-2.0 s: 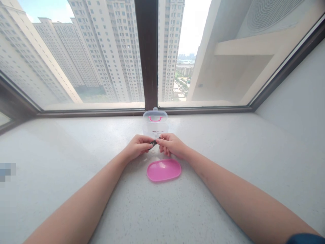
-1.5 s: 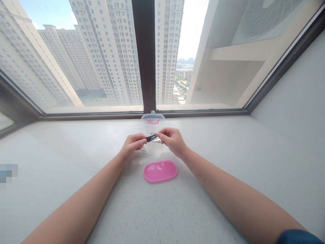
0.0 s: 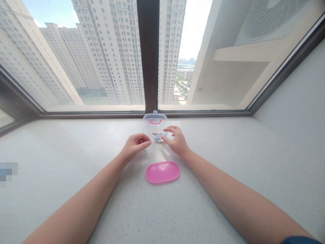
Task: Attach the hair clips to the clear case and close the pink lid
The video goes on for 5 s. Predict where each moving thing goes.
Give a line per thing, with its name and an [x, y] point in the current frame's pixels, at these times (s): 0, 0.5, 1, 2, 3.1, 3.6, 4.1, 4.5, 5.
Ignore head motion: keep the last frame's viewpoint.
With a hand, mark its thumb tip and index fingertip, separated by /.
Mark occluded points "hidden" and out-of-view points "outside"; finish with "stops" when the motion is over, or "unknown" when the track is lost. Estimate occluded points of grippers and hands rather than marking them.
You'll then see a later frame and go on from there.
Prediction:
pink oval tray lid: [163, 172] [163, 172] [166, 175] [164, 167] [149, 138] [152, 135] [156, 128] [155, 130] [154, 131]
left hand: [151, 144]/[150, 144] [167, 195]/[174, 166] [167, 193]/[175, 169] [163, 175]/[172, 162] [151, 145]/[148, 126] [150, 143]/[145, 125] [148, 139]/[145, 124] stops
right hand: [163, 137]/[163, 131] [165, 134]/[164, 132] [155, 155]/[145, 152] [164, 139]/[160, 141] [160, 143]/[155, 138] [161, 139]/[158, 137] [165, 134]/[162, 131] [164, 134]/[160, 132] [163, 135]/[159, 133]

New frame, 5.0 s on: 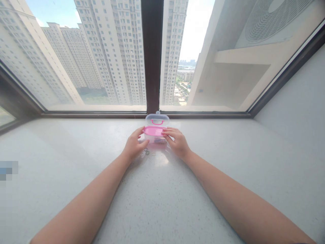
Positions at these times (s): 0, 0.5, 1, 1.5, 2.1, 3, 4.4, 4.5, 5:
left hand: [148, 140]/[146, 127] [148, 141]/[148, 126] [149, 142]/[152, 130] [149, 143]/[152, 129] [151, 146]/[155, 132] [152, 143]/[154, 131] [145, 151]/[147, 150] stops
right hand: [165, 135]/[161, 134] [164, 137]/[161, 134] [163, 139]/[160, 134] [159, 144]/[157, 134] [159, 145]/[156, 135] [161, 143]/[158, 134] [153, 157]/[147, 157] [154, 155]/[147, 155] [158, 152]/[155, 152]

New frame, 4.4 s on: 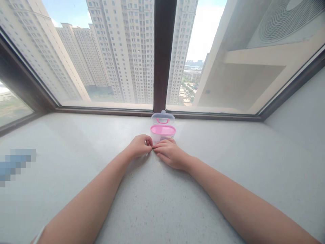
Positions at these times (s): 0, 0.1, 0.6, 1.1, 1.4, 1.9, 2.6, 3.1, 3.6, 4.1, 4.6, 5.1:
left hand: [150, 148]/[152, 147] [150, 147]/[152, 147] [151, 146]/[152, 147] [153, 145]/[152, 146] [155, 144]/[155, 145] [156, 144]/[157, 142] [157, 144]/[156, 144] [157, 144]/[156, 145] stops
right hand: [159, 154]/[152, 154] [160, 152]/[153, 152] [164, 149]/[160, 150] [164, 148]/[161, 148] [163, 147]/[162, 147] [163, 148]/[163, 146] [165, 147]/[163, 145] [163, 149]/[164, 149] [167, 150]/[165, 149] [163, 152]/[162, 151] stops

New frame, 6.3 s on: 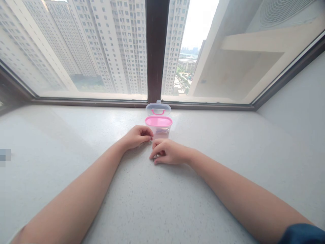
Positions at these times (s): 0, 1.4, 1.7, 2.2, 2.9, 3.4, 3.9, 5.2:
right hand: [155, 165]/[151, 162] [157, 142]/[156, 144] stops

